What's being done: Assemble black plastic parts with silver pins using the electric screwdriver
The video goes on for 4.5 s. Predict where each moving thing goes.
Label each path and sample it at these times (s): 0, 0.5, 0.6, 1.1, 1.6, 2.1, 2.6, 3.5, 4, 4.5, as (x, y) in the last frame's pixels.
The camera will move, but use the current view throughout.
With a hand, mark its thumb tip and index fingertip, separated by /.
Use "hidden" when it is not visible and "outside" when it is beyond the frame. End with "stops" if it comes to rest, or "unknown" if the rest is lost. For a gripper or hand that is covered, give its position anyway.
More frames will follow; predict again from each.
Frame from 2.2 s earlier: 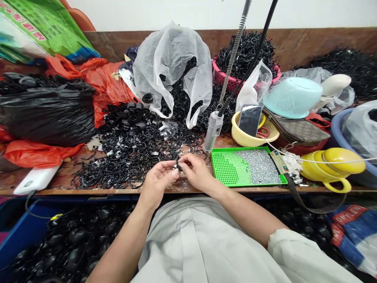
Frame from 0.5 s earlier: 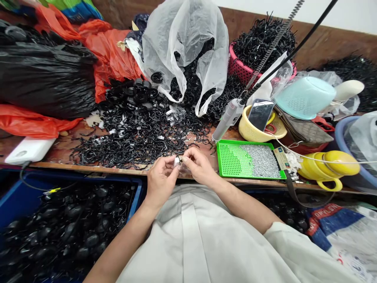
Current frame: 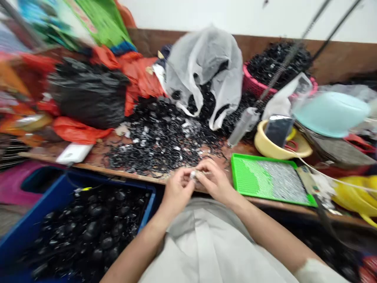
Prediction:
small black and white gearbox: (193, 175) (192, 173) (190, 167) (209, 170) (209, 163) (202, 186) (185, 191) (170, 164) (168, 173) (184, 179)
round black plastic shell: hidden hidden hidden hidden (185, 135) (202, 190) (186, 199) (174, 169) (172, 178) (186, 186)
left hand: (199, 181)/(197, 174) (195, 177)/(197, 171) (195, 172)/(196, 167) (174, 119)/(163, 119) (183, 135)/(185, 130) (203, 184)/(205, 180) (190, 193)/(188, 189) (177, 167)/(174, 159) (175, 176)/(169, 169) (188, 183)/(184, 176)
right hand: (199, 176)/(197, 175) (197, 175)/(192, 173) (196, 175)/(190, 167) (211, 175)/(212, 168) (210, 167)/(212, 160) (203, 194)/(202, 184) (194, 190)/(190, 182) (194, 175)/(192, 176) (195, 175)/(193, 174) (190, 188)/(185, 188)

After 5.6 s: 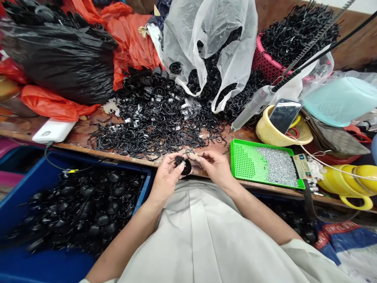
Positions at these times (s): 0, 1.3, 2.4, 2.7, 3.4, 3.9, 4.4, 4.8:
small black and white gearbox: (179, 161) (185, 169) (191, 156) (190, 160) (185, 163) (174, 165) (161, 161) (160, 160)
round black plastic shell: (184, 167) (185, 172) (191, 158) (190, 162) (185, 165) (175, 167) (161, 163) (161, 161)
left hand: (186, 166)/(181, 157) (185, 164)/(186, 160) (191, 150)/(190, 150) (190, 153)/(188, 153) (184, 154)/(182, 154) (171, 156)/(172, 157) (157, 153)/(160, 154) (156, 151)/(160, 153)
right hand: (196, 159)/(198, 158) (197, 153)/(199, 154) (202, 153)/(198, 148) (199, 151)/(195, 148) (193, 160)/(193, 162) (187, 164)/(186, 164) (173, 131)/(174, 128) (194, 109)/(190, 102)

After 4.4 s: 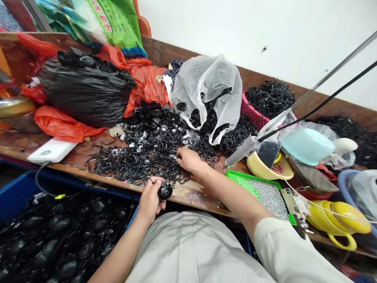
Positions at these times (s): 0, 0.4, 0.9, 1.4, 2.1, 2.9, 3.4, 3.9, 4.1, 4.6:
small black and white gearbox: (164, 189) (164, 188) (165, 186) (189, 192) (194, 192) hidden hidden hidden hidden hidden
round black plastic shell: (165, 191) (164, 189) (165, 188) (189, 194) (195, 194) (199, 199) (200, 200) (201, 211) (202, 216) (202, 187)
small black plastic cover: hidden hidden hidden (206, 188) (211, 185) (197, 193) (200, 196) (200, 203) (202, 207) (199, 182)
left hand: (162, 180)/(164, 182) (162, 178)/(163, 180) (164, 179)/(164, 180) (189, 181)/(186, 182) (188, 178)/(196, 184) (203, 198)/(201, 191) (202, 206)/(201, 182) (205, 211)/(207, 200) (206, 216)/(207, 204) (205, 186)/(201, 180)
right hand: (177, 159)/(178, 156) (197, 140)/(194, 134) (192, 145)/(196, 141) (206, 178)/(202, 178) (209, 191)/(208, 178) (199, 213)/(193, 188) (206, 210)/(204, 197) (207, 207)/(202, 204) (209, 210)/(208, 210) (267, 167)/(260, 162)

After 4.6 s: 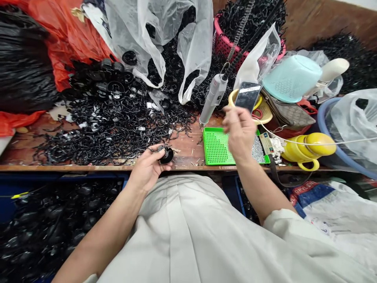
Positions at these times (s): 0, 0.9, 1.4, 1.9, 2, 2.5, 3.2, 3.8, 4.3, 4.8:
gray electric screwdriver: (213, 98) (259, 110) (270, 113) (267, 121) (268, 122) (294, 115) (260, 114) (257, 123) (279, 122) (247, 111)
round black plastic shell: (166, 155) (196, 146) (188, 147) (205, 149) (205, 148) (205, 150) (205, 154) (205, 157) stops
small black plastic cover: (161, 150) (191, 141) (182, 143) (200, 144) (199, 143) (200, 145) (201, 148) hidden hidden hidden
left hand: (167, 153)/(165, 148) (199, 143)/(192, 141) (191, 145)/(184, 141) (208, 146)/(201, 143) (209, 146)/(201, 143) (209, 147)/(202, 145) (209, 150)/(202, 147) (207, 147)/(202, 148) stops
right hand: (228, 116)/(222, 112) (238, 119)/(238, 116) (237, 125)/(236, 118) (241, 128)/(243, 124) (241, 129)/(242, 126) (250, 123)/(239, 119) (230, 126)/(225, 121) (234, 133)/(235, 132) (244, 130)/(243, 125) (218, 124)/(216, 122)

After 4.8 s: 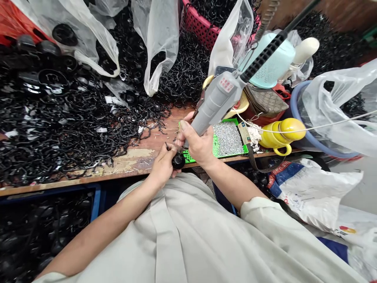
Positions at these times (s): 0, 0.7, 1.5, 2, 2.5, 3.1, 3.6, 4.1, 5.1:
gray electric screwdriver: (212, 106) (234, 116) (219, 105) (190, 108) (185, 107) (225, 103) (238, 106) (230, 106) (199, 107)
round black plastic shell: (178, 160) (178, 158) (168, 157) (165, 159) (166, 159) (165, 151) (175, 154) (172, 157) (170, 157)
small black plastic cover: hidden hidden (167, 156) hidden hidden hidden (169, 148) (168, 153) hidden
left hand: (179, 150)/(177, 149) (180, 148)/(175, 150) (183, 162)/(170, 150) (176, 160)/(168, 154) (177, 160)/(169, 154) (168, 145)/(166, 143) (179, 152)/(173, 145) (180, 157)/(171, 149) (181, 160)/(171, 150)
right hand: (182, 124)/(183, 121) (213, 126)/(215, 122) (185, 123)/(184, 112) (156, 128)/(162, 115) (154, 128)/(161, 115) (192, 116)/(197, 104) (215, 112)/(218, 107) (208, 114)/(211, 112) (163, 126)/(168, 123)

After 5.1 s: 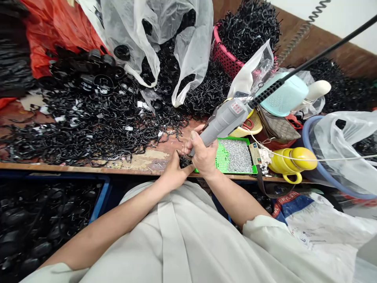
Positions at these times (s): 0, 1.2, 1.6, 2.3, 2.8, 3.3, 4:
gray electric screwdriver: (224, 122) (196, 113) stops
left hand: (195, 166)/(187, 155) outside (68, 203)/(43, 197) (129, 231)/(134, 229) (171, 142)/(169, 143) (166, 146)/(165, 148) (123, 132)/(128, 128)
right hand: (191, 133)/(193, 131) (182, 152)/(198, 138) (188, 162)/(195, 146) (184, 159)/(180, 154) (196, 156)/(193, 151) (184, 159)/(180, 152) (161, 170)/(158, 170)

